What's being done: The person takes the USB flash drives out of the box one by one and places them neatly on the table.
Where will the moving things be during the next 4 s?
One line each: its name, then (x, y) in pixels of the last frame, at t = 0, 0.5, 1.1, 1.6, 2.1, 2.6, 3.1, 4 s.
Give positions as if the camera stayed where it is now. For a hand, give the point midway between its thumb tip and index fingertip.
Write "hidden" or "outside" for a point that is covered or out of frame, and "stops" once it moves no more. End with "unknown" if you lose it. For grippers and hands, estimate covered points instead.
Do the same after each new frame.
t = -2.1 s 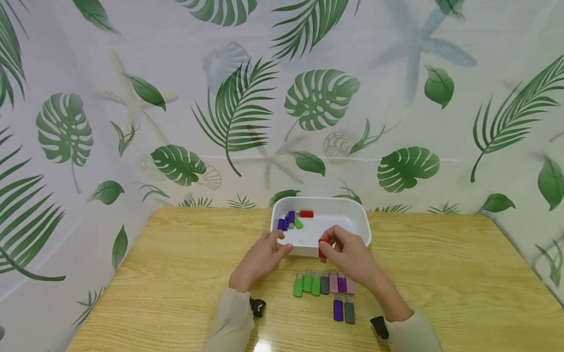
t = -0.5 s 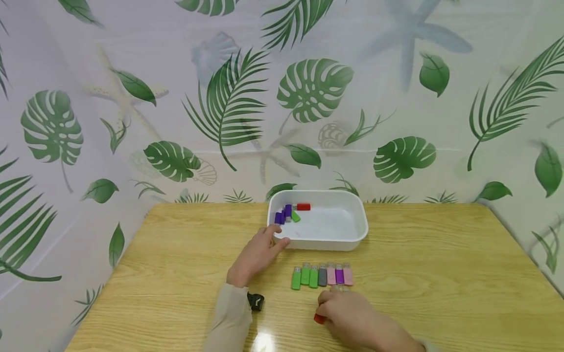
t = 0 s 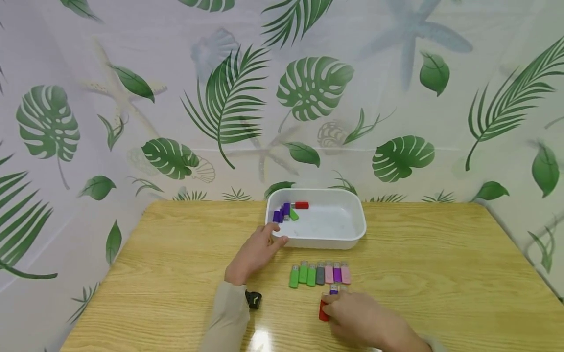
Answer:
right hand: (335, 311) (334, 311) (330, 309) (329, 308) (327, 306) (325, 297) (323, 276) (331, 245)

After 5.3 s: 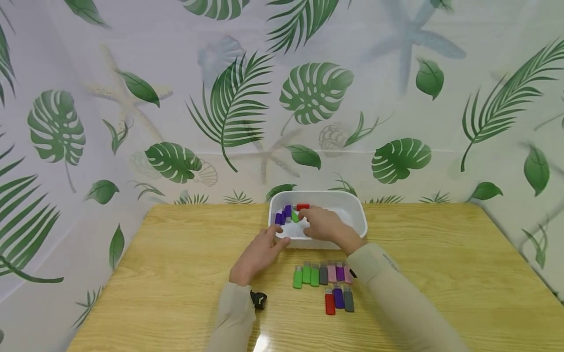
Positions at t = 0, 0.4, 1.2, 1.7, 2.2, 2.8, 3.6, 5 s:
green USB flash drive: (295, 217) (295, 217) (297, 219) (305, 228) (306, 227) (296, 224) (306, 296) (307, 305)
right hand: (309, 222) (308, 217) (309, 216) (311, 221) (315, 223) (307, 222) (312, 280) (309, 286)

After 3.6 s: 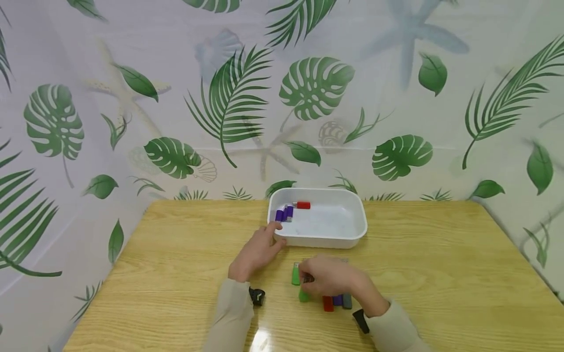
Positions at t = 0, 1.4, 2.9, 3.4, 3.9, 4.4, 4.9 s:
right hand: (310, 277) (308, 283) (310, 279) (310, 279) (314, 264) (312, 278) (313, 299)

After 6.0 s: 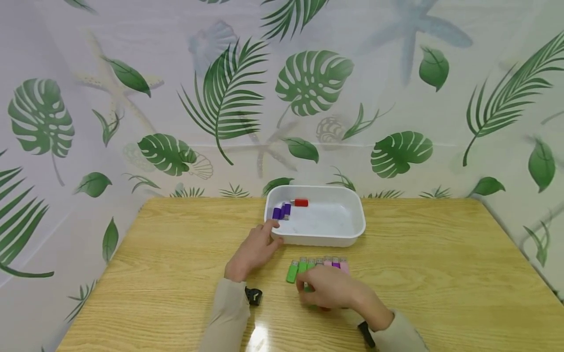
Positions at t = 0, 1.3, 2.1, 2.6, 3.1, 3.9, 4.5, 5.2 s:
purple USB flash drive: (286, 209) (286, 209) (286, 209) (287, 211) (289, 209) (292, 212) (299, 216) (305, 210)
right hand: (306, 286) (305, 223) (293, 221) (293, 220) (298, 219) (305, 214) (309, 221) (316, 202)

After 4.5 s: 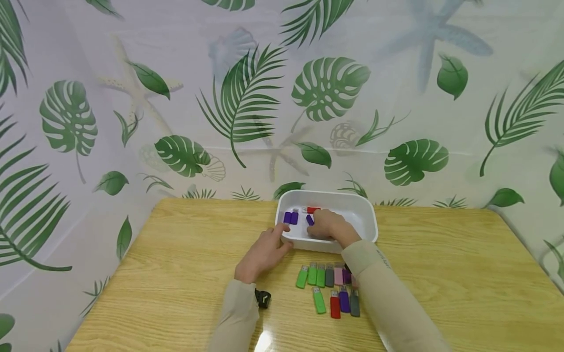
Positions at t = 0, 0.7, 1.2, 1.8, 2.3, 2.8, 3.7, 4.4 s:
purple USB flash drive: (310, 220) (317, 214) (319, 232) (317, 242) (313, 247) (319, 245) (313, 262) (308, 262)
right hand: (320, 226) (327, 207) (327, 219) (318, 233) (313, 246) (316, 244) (313, 256) (306, 258)

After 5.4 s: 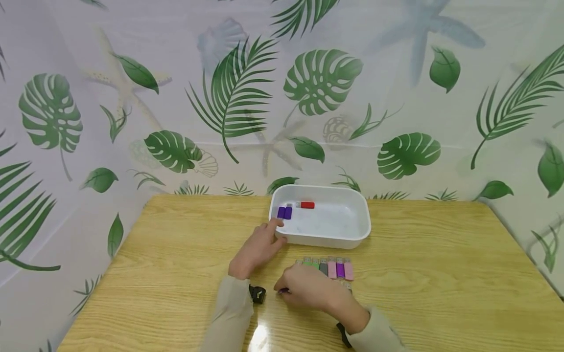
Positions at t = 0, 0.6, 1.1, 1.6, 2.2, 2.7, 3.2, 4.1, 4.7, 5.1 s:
purple USB flash drive: (284, 290) (281, 305) (284, 303) (284, 302) (288, 299) (287, 296) (293, 294) (298, 294) stops
right hand: (287, 285) (290, 300) (291, 300) (293, 299) (302, 281) (297, 303) (303, 299) (305, 285) (321, 239) (313, 213)

